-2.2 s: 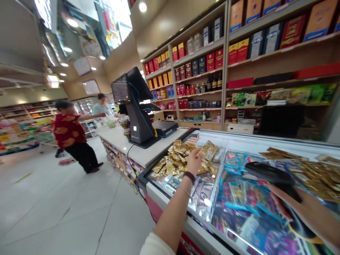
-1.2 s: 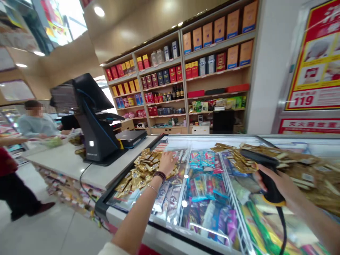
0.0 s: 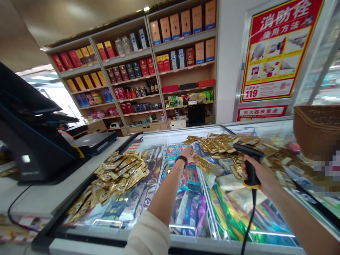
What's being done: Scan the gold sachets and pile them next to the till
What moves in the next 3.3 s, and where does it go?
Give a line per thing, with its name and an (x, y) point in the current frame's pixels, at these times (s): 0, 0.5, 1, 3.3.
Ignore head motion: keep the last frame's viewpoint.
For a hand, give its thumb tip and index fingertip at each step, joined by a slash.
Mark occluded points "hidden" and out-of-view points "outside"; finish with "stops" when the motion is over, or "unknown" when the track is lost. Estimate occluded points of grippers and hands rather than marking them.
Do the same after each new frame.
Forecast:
black and yellow barcode scanner: (251, 164) (223, 164) (194, 171) hidden
gold sachet: (203, 163) (175, 160) (171, 154) hidden
left hand: (196, 162)/(194, 155) (170, 161)/(170, 162) (163, 157)/(165, 156) (167, 155)/(170, 153)
right hand: (240, 155)/(243, 159) (213, 158)/(217, 164) (186, 171)/(194, 181) unknown

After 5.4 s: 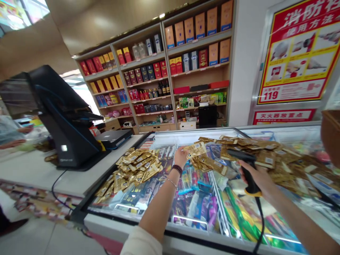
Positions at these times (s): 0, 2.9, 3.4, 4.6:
black and yellow barcode scanner: (248, 169) hidden (245, 166) (211, 165)
gold sachet: (195, 150) (148, 158) hidden hidden
gold sachet: hidden hidden (205, 161) (182, 154)
left hand: (189, 150)/(188, 149) (151, 159)/(150, 154) (207, 160)/(202, 153) (181, 156)/(179, 155)

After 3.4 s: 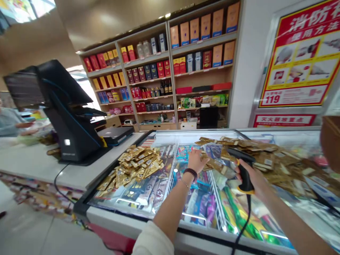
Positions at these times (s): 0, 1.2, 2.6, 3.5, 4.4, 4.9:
black and yellow barcode scanner: (244, 166) (211, 164) hidden (195, 163) (239, 163) (233, 163)
gold sachet: (206, 161) (183, 153) (164, 153) (146, 154) hidden hidden
gold sachet: hidden hidden hidden hidden (206, 160) (195, 154)
left hand: (207, 159)/(203, 153) (182, 155)/(180, 153) (161, 157)/(154, 152) (150, 155)/(150, 150) (206, 163)/(204, 153) (187, 151)/(186, 148)
right hand: (235, 160)/(237, 165) (203, 162)/(209, 173) unknown

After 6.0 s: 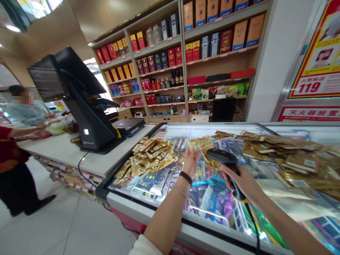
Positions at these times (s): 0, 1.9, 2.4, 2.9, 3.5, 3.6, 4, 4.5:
black and yellow barcode scanner: (229, 169) (213, 162) (267, 162) (265, 162) (255, 165) (254, 165) (250, 165) (249, 166)
gold sachet: (201, 144) (148, 144) hidden hidden hidden hidden hidden hidden
gold sachet: hidden hidden (211, 156) (213, 153) (212, 148) stops
left hand: (192, 148)/(191, 144) (145, 154)/(150, 151) (190, 149)/(190, 144) (210, 155)/(203, 149) (206, 148)/(202, 150) stops
right hand: (219, 165)/(226, 177) (204, 157)/(210, 160) (255, 153)/(257, 158) (254, 154)/(256, 160) (243, 158)/(248, 171) (242, 159)/(247, 172) (239, 161)/(247, 176) (238, 163)/(245, 176)

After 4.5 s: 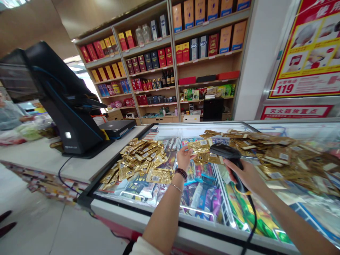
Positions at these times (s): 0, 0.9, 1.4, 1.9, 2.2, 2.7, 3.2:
black and yellow barcode scanner: (232, 162) (234, 163) (241, 161) (249, 159) (254, 158) (250, 161) (234, 161)
gold sachet: (199, 146) (191, 146) (151, 148) hidden hidden hidden hidden
gold sachet: hidden (201, 157) (201, 157) (201, 157) (201, 157) (208, 153) (200, 146)
left hand: (194, 148)/(192, 148) (189, 147)/(186, 147) (146, 150)/(148, 147) (161, 150)/(161, 151) (191, 151)/(188, 149) (201, 156)/(198, 154) (197, 147)/(191, 148)

